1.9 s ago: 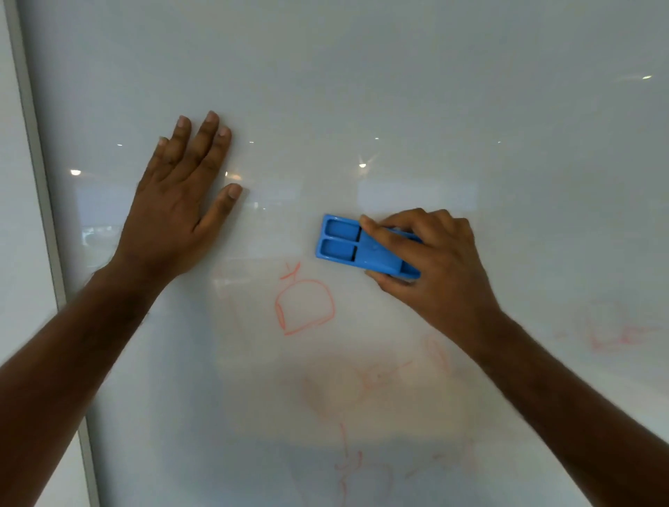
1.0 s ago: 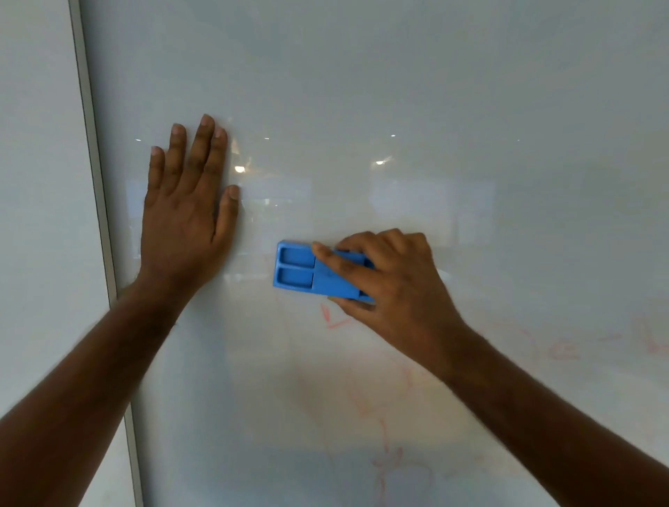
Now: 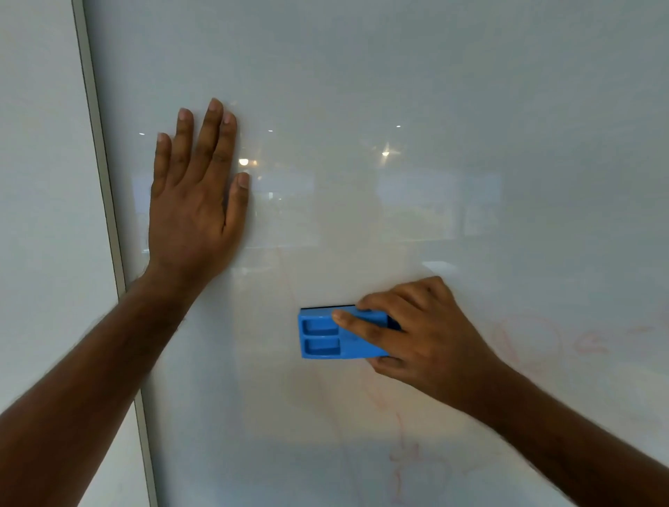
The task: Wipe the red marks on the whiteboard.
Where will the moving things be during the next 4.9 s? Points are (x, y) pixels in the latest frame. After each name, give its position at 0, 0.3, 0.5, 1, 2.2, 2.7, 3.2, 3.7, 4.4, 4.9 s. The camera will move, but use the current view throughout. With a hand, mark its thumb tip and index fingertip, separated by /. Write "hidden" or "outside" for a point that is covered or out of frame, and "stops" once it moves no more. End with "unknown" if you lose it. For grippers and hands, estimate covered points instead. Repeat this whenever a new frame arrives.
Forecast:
blue whiteboard eraser: (349, 332) (332, 249) (294, 263) (372, 309) (347, 419) (419, 312) (483, 345) (500, 379) (536, 364) (620, 280)
left hand: (232, 172)/(215, 115) (231, 173)/(215, 115) (231, 173)/(215, 116) (234, 173)/(215, 116) (231, 180)/(210, 125) (237, 188)/(215, 136) (317, 238)/(282, 184) (371, 220)/(338, 165) (450, 216)/(420, 156) (483, 212)/(455, 150)
right hand: (371, 337)/(346, 302) (342, 264)/(330, 213) (315, 284)/(295, 235) (389, 321)/(369, 279) (375, 414)/(343, 398) (426, 331)/(424, 288) (493, 356)/(487, 316) (520, 386)/(511, 351) (549, 373)/(538, 337) (617, 301)/(632, 255)

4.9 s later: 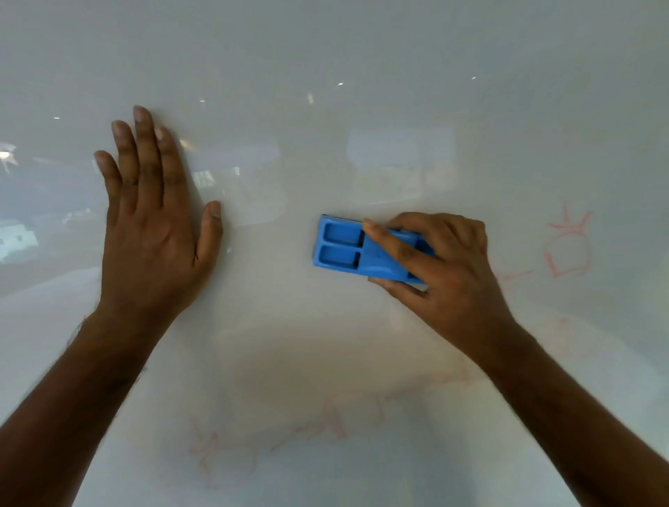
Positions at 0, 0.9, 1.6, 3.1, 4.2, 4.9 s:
blue whiteboard eraser: (373, 250) (433, 276) (491, 237) (553, 238) (598, 332) (593, 361)
left hand: (210, 193)/(150, 124) (320, 194)/(270, 124) (363, 187)/(327, 118) (406, 195)/(377, 125) (412, 197)/(378, 130) (414, 200)/(378, 133)
right hand: (376, 271)/(376, 223) (442, 294)/(440, 252) (493, 268)/(505, 219) (554, 263)/(572, 212) (598, 347)/(611, 306) (600, 376)/(604, 339)

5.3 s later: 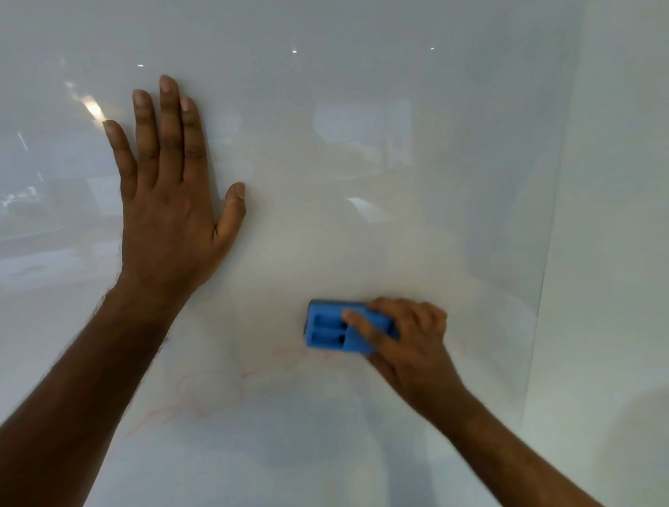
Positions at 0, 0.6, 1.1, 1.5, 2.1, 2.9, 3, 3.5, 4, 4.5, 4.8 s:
blue whiteboard eraser: (351, 327) (338, 307) (328, 354) (244, 391) (196, 399) (195, 422) (215, 416) (114, 443) (49, 397) (104, 464) outside
left hand: (232, 175)/(169, 97) (228, 194)/(177, 115) (163, 224)/(110, 144) (99, 239)/(10, 160) (23, 250)/outside outside outside outside outside outside outside
right hand: (367, 339)/(352, 308) (352, 318)/(341, 284) (341, 353)/(316, 331) (284, 386)/(240, 378) (237, 397)/(187, 389) (235, 412)/(183, 407) (249, 409)/(197, 402) (155, 437)/(103, 430) (84, 408)/(29, 377) (144, 452)/(83, 440) (23, 414)/outside

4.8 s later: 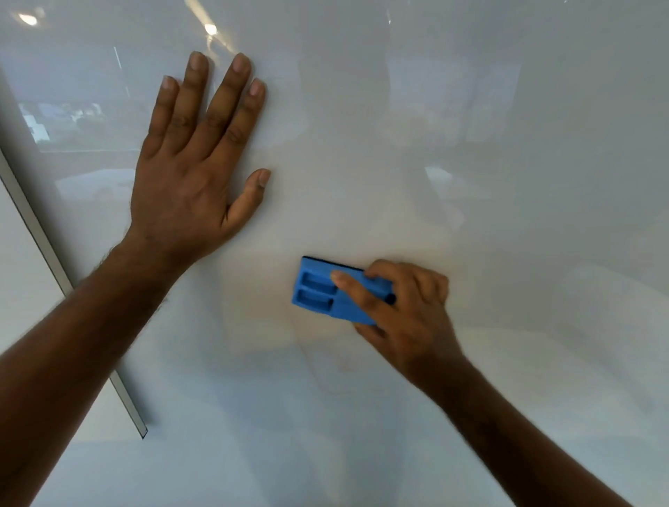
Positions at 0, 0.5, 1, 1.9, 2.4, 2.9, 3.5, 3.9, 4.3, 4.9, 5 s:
blue whiteboard eraser: (342, 292) (374, 377) (265, 332) (284, 282) (387, 406) (404, 340) (527, 341) (508, 367) (620, 337) (571, 382) (619, 376)
left hand: (255, 158)/(232, 76) (251, 158)/(230, 79) (250, 159)/(227, 81) (249, 161)/(229, 85) (252, 161)/(234, 85) (279, 171)/(230, 102) (378, 179)/(330, 111) (459, 173)/(416, 97) (487, 178)/(453, 103) (541, 188)/(526, 113) (545, 189)/(527, 113)
right hand: (357, 305)/(343, 266) (394, 370)/(366, 352) (296, 332)/(259, 312) (313, 302)/(280, 266) (415, 403)/(379, 392) (434, 343)/(406, 327) (536, 346)/(530, 318) (533, 373)/(516, 355) (626, 348)/(627, 311) (594, 389)/(583, 366) (629, 385)/(625, 357)

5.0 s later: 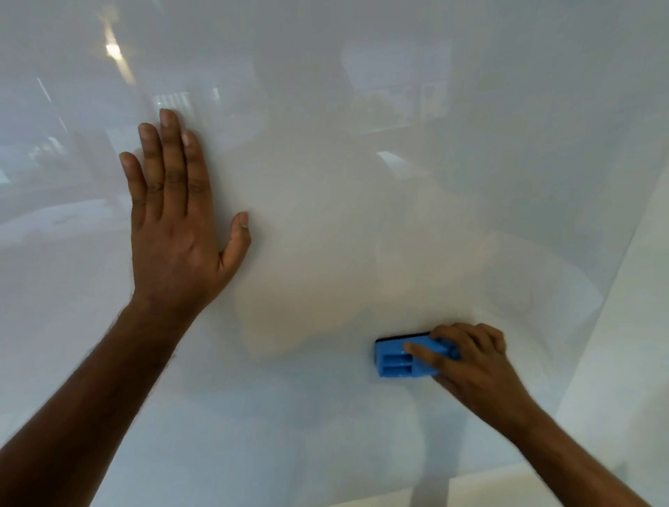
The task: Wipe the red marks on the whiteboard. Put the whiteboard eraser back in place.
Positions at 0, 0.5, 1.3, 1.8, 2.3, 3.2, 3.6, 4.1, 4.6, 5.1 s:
blue whiteboard eraser: (416, 355) (415, 293) (519, 235) (541, 311) (542, 181) (80, 104) (230, 346) (438, 369) outside outside
left hand: (235, 200)/(166, 133) (242, 199)/(172, 137) (246, 208)/(177, 144) (244, 205)/(177, 143) (196, 233)/(135, 161) (10, 244)/outside (98, 338)/(45, 272) (193, 383)/(160, 319) (289, 440)/(264, 377) (325, 487)/(306, 425)
right hand: (434, 361)/(410, 338) (427, 313)/(417, 279) (514, 262)/(526, 219) (535, 333)/(566, 289) (502, 201)/(588, 161) (97, 151)/(75, 50) (271, 344)/(215, 326) (460, 402)/(453, 358) outside outside

